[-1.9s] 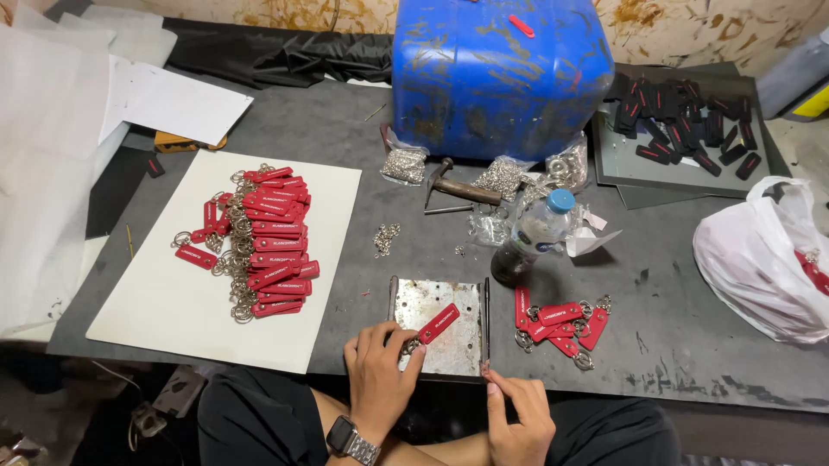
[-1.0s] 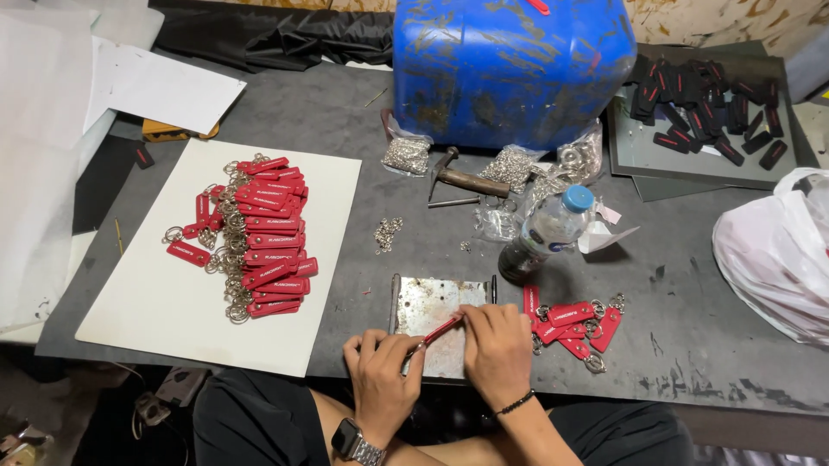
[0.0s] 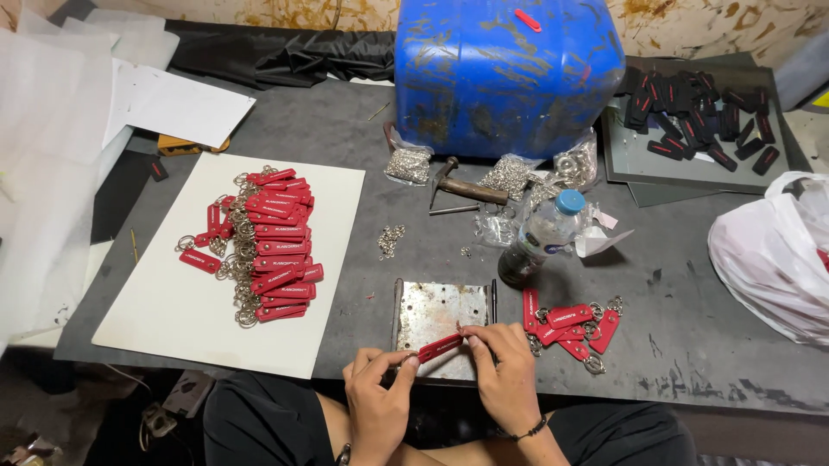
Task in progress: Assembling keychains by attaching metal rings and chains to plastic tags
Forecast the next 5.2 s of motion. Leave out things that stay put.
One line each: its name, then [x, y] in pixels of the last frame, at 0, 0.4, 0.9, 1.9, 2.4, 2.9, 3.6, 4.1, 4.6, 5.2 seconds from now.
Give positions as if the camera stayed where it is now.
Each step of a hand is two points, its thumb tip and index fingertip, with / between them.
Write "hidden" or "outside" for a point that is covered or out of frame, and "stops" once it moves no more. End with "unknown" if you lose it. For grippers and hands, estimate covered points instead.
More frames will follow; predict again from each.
red keychain tag with metal ring: [439, 347] [447, 344] [448, 340] [438, 349] [436, 353] [433, 359] [435, 357] [423, 357] [357, 372] [266, 272]
small reddish wiping rag: [464, 331] [468, 319] [470, 323] [470, 347] [441, 351] [440, 333] [480, 326] [456, 339] [381, 361] [304, 263]
left hand: [415, 366]/[413, 359] [421, 369]/[422, 366] [433, 377]/[434, 372] [416, 372]/[419, 376] [415, 373]/[414, 375] [417, 373]/[417, 375] [415, 380]/[415, 376] [391, 380]/[398, 370] [324, 388]/[322, 372] [234, 280]/[228, 261]
right hand: [471, 342]/[464, 333] [479, 334]/[469, 323] [473, 338]/[471, 325] [473, 360]/[471, 344] [447, 363]/[440, 346] [446, 349]/[439, 332] [493, 340]/[483, 329] [470, 352]/[460, 340] [398, 369]/[386, 362] [316, 269]/[309, 261]

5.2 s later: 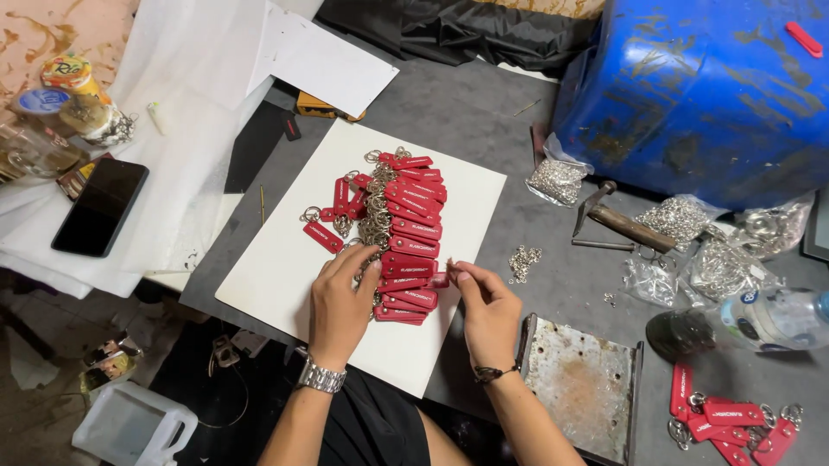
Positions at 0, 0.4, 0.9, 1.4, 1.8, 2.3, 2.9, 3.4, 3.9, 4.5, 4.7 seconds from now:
plastic bottle with blue cap: [745, 322] [745, 322] [745, 322] [745, 322] [754, 312] [693, 348] [739, 365] [767, 349] [786, 312] [797, 321] [797, 321]
small reddish wiping rag: [452, 269] [500, 336] [594, 414] [662, 402] [746, 410] [770, 409] [773, 417] [795, 419] outside outside outside
left hand: [377, 270]/[374, 247] [395, 305]/[394, 288] [599, 424]/[598, 412] [696, 416]/[695, 387] [789, 362]/[774, 306] [668, 364]/[751, 332] [724, 363]/[806, 355] [747, 375]/[789, 322] [797, 360]/[786, 293] [756, 432]/[775, 409] [765, 442]/[791, 419]
right hand: [465, 279]/[457, 267] [515, 350]/[502, 336] [599, 425]/[584, 399] [680, 433]/[657, 397] [757, 434]/[738, 404] [777, 433]/[760, 399] [772, 435]/[759, 399] [801, 440]/[793, 414] outside outside outside

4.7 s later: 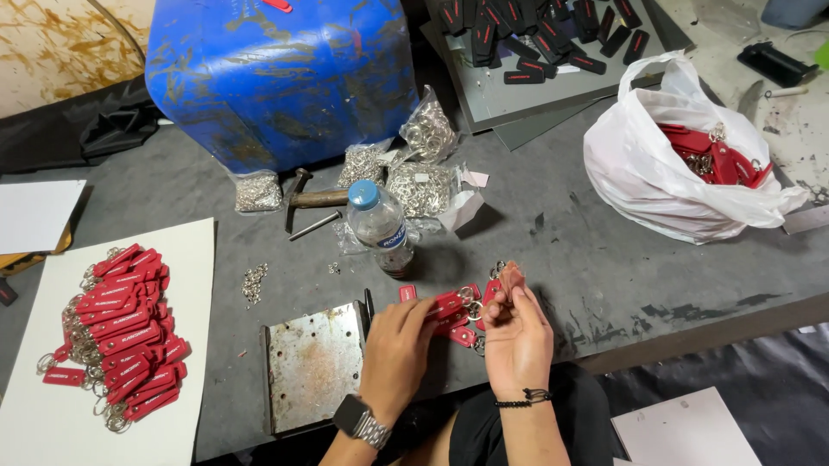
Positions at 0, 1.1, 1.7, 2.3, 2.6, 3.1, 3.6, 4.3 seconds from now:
red keychain tag with metal ring: [446, 306] [344, 360] [344, 370] [342, 361] [340, 363] [335, 370] stops
small reddish wiping rag: [510, 276] [465, 291] [355, 355] [297, 385] [296, 387] [332, 365] [311, 388] [330, 346]
left hand: [434, 325]/[434, 298] [321, 363]/[310, 353] [322, 403]/[312, 380] [309, 409]/[295, 389] [306, 408]/[294, 391] stops
right hand: [517, 293]/[509, 273] [476, 305]/[461, 284] [369, 369]/[359, 356] [313, 405]/[292, 383] [314, 410]/[292, 386] [345, 382]/[328, 362] [327, 403]/[304, 382] [342, 358]/[329, 341]

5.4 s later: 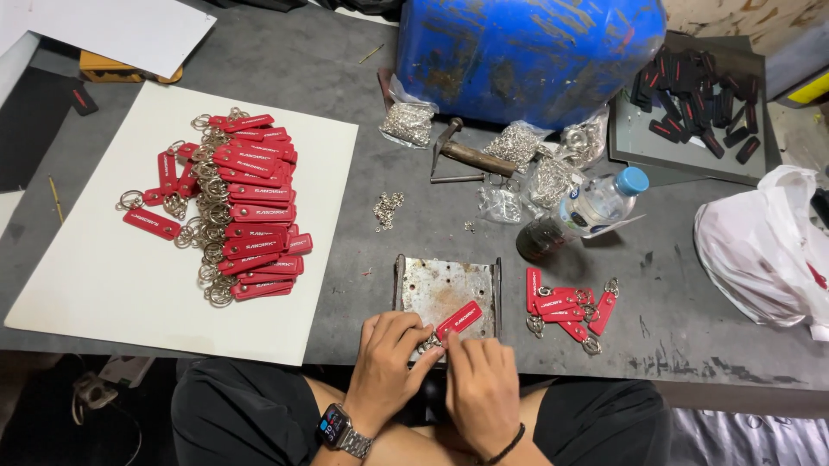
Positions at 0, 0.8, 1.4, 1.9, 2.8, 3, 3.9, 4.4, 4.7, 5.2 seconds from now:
red keychain tag with metal ring: [459, 320] [446, 309] [445, 297] [445, 298] [443, 308] [443, 307] [441, 305] [448, 298] stops
small reddish wiping rag: [448, 334] [483, 318] [423, 308] [427, 305] [449, 305] [459, 303] [458, 281] [421, 305] [424, 306] [425, 316]
left hand: [438, 350]/[431, 334] [423, 325]/[424, 308] [426, 331]/[421, 318] [423, 333]/[417, 320] stops
right hand: [447, 362]/[449, 329] [489, 336]/[486, 319] [433, 331]/[424, 304] [438, 323]/[428, 297] [449, 327]/[444, 304] [465, 322]/[461, 300] [467, 295]/[461, 276] [436, 325]/[428, 297] [438, 330]/[425, 299] [440, 338]/[425, 312]

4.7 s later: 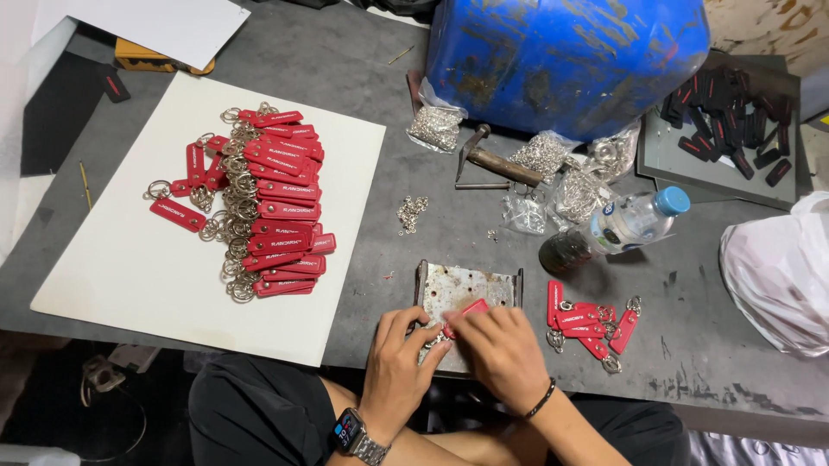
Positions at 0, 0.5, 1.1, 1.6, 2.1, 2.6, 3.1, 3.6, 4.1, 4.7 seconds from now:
red keychain tag with metal ring: [469, 313] [471, 316] [469, 321] [465, 322] [467, 323] [478, 356] [477, 355] [471, 336] [473, 327] [467, 329]
small reddish wiping rag: [447, 316] [447, 326] [475, 322] [484, 306] [500, 304] [515, 335] [506, 342] [504, 332] [458, 324] [485, 310]
left hand: [445, 344]/[438, 334] [446, 346]/[440, 334] [445, 346]/[440, 336] [445, 348]/[441, 338] [444, 351]/[439, 322] [452, 361]/[452, 330] [450, 357]/[441, 344] stops
right hand: [460, 342]/[449, 309] [461, 350]/[448, 322] [479, 342]/[477, 314] [484, 324]/[485, 301] [508, 317]/[503, 300] [520, 351]/[516, 334] [510, 359]/[506, 340] [508, 353]/[507, 334] [462, 349]/[456, 320] [492, 322]/[487, 303]

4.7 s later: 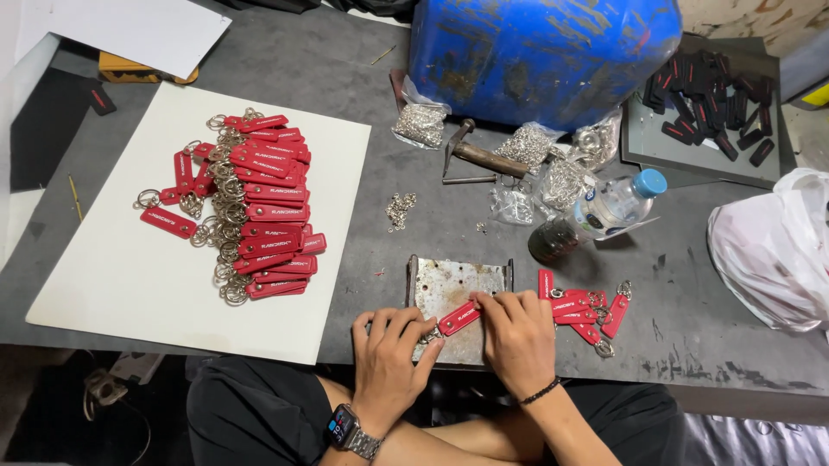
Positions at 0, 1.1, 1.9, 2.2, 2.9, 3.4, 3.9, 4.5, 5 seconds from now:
red keychain tag with metal ring: [459, 317] [462, 316] [460, 316] [455, 316] [465, 310] [452, 323] [466, 320] [489, 322] [466, 320]
small reddish wiping rag: [475, 298] [442, 328] [457, 328] [478, 303] [439, 318] [459, 303] [493, 305] [500, 357] [508, 346]
left hand: [440, 341]/[432, 325] [439, 342]/[430, 329] [438, 342]/[431, 327] [438, 341]/[430, 329] [438, 345]/[431, 330] [442, 344]/[432, 329] [446, 343]/[433, 330] [466, 351]/[456, 332] [445, 346]/[435, 317]
right hand: [483, 309]/[477, 290] [450, 356]/[443, 327] [463, 349]/[455, 317] [483, 322]/[479, 295] [448, 344]/[438, 316] [466, 325]/[458, 300] [492, 322]/[493, 301] [507, 370]/[496, 358] [520, 366]/[508, 350]

